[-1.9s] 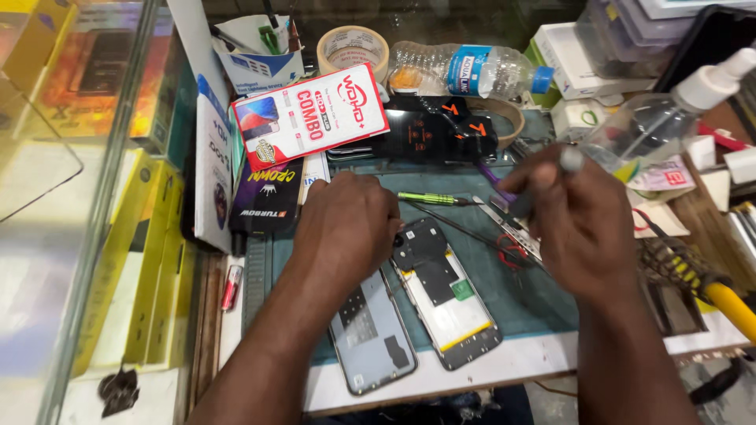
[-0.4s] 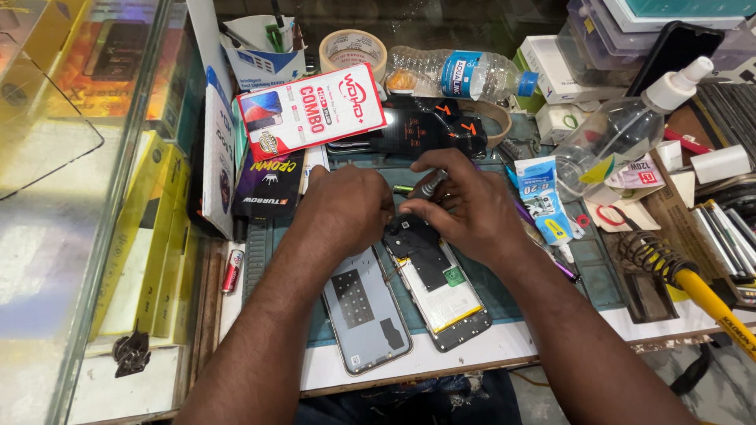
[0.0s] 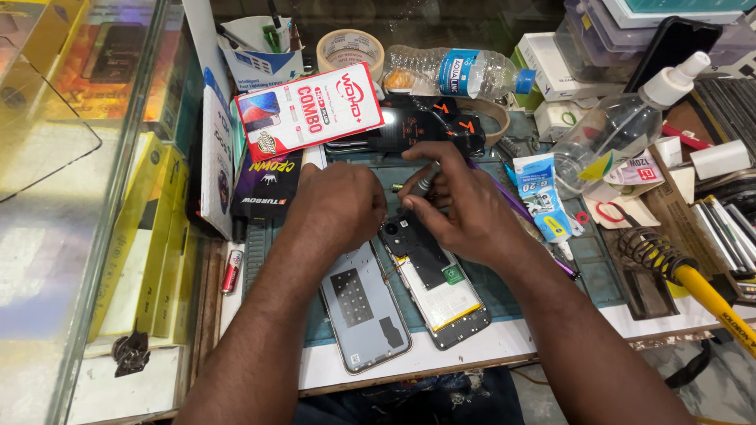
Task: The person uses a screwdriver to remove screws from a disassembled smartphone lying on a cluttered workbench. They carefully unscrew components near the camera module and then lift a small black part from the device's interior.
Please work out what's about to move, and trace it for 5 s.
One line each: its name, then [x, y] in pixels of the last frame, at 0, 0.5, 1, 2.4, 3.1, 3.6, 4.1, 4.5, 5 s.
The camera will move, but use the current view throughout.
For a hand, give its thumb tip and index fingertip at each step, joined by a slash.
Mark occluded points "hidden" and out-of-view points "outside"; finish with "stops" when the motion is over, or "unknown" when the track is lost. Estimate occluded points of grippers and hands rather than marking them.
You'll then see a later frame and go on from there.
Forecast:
grey precision screwdriver: [419, 189] [421, 188] [419, 191] [459, 177] [482, 163] [453, 166] [427, 180] [425, 182] [419, 187]
left hand: [377, 216]/[373, 217] [382, 218]/[373, 213] [377, 217]/[373, 219] [405, 211]/[397, 205] [405, 207]/[398, 187] [392, 209]/[394, 205] [387, 204]/[381, 209] [384, 209]/[380, 208] [383, 213]/[369, 195]
right hand: [409, 203]/[413, 155] [395, 206]/[418, 160] [404, 205]/[414, 162] [446, 195]/[442, 128] [467, 177]/[472, 110] [437, 189]/[448, 118] [415, 200]/[418, 140] [410, 201]/[416, 149] [397, 210]/[404, 156]

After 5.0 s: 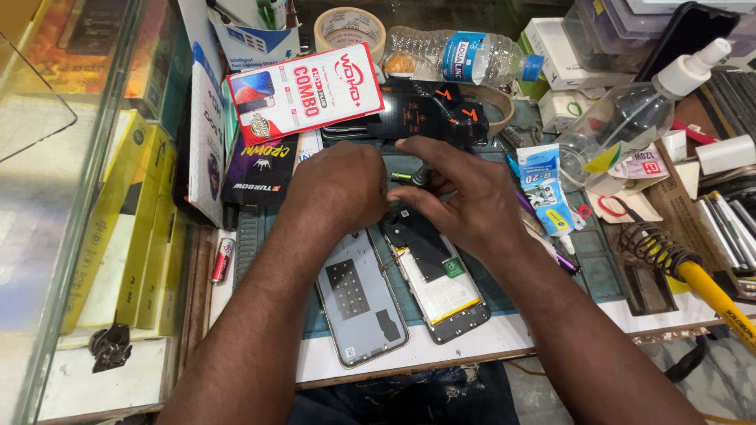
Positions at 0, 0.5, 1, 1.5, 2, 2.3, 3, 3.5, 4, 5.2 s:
grey precision screwdriver: [421, 176] [421, 172] [420, 170] [422, 168] [420, 168] [421, 169] [419, 169] [418, 167] [417, 168] [472, 165]
left hand: [382, 202]/[367, 183] [377, 207]/[361, 188] [381, 206]/[361, 185] [384, 207]/[361, 187] [383, 206]/[366, 189] [382, 207]/[365, 189] [378, 208]/[367, 198] [375, 207]/[371, 193] [372, 199]/[373, 194] [441, 265]/[423, 198]
right hand: [396, 199]/[405, 143] [402, 184]/[399, 128] [412, 174]/[409, 117] [416, 175]/[407, 120] [407, 178]/[404, 124] [417, 173]/[400, 125] [411, 179]/[395, 132] [416, 182]/[396, 128] [410, 183]/[399, 127] [458, 166]/[441, 128]

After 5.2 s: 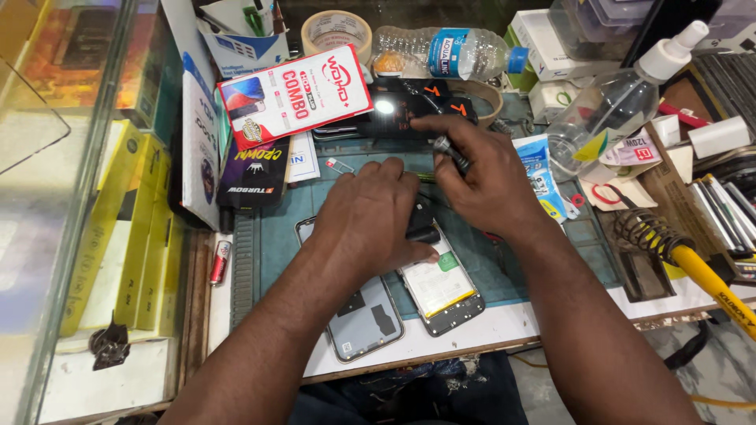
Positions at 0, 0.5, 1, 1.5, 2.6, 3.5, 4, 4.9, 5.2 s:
grey precision screwdriver: [455, 158] [445, 197] [443, 202] [441, 210] [442, 202] [452, 176] [454, 166] [406, 194] [394, 200]
black motherboard cover plate: [418, 224] [416, 214] [408, 212] [414, 215] [416, 214] [396, 186] [392, 179] [341, 219] [339, 227]
left hand: [431, 259]/[410, 194] [412, 218]/[405, 209] [413, 242]/[400, 200] [404, 235]/[394, 205] [413, 238]/[402, 207] [371, 211]/[381, 186] [375, 208]/[381, 175] [325, 245]/[316, 229] [323, 253]/[314, 242]
right hand: [442, 160]/[422, 124] [425, 235]/[423, 201] [441, 224]/[414, 199] [449, 223]/[426, 203] [445, 214]/[425, 193] [428, 188]/[426, 179] [411, 178]/[423, 170] [364, 215]/[370, 206] [354, 221]/[367, 216]

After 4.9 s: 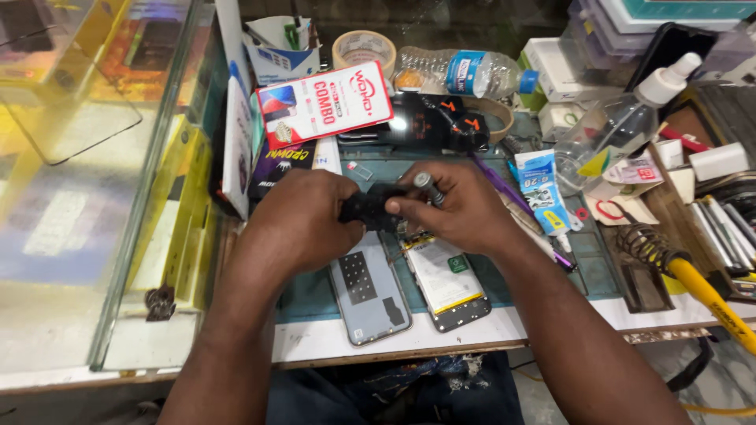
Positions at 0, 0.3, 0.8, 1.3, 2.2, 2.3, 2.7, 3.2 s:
grey precision screwdriver: [431, 190] [421, 194] [444, 216] [429, 227] [465, 224] [440, 216] [419, 222] [420, 220]
black motherboard cover plate: [373, 207] [369, 213] [381, 221] [376, 224] [372, 225] [380, 233] [383, 231] [358, 191]
left hand: [355, 231]/[348, 217] [353, 238]/[345, 229] [345, 207]/[359, 207] [347, 205]/[353, 206] [347, 204]/[349, 203] [356, 213]/[360, 210] [370, 222]/[370, 206] [328, 189]/[327, 183]
right hand: [392, 207]/[398, 200] [383, 211]/[395, 208] [426, 234]/[409, 220] [413, 240]/[401, 225] [414, 273]/[404, 221] [386, 228]/[384, 204] [388, 214]/[386, 199] [392, 215]/[402, 207]

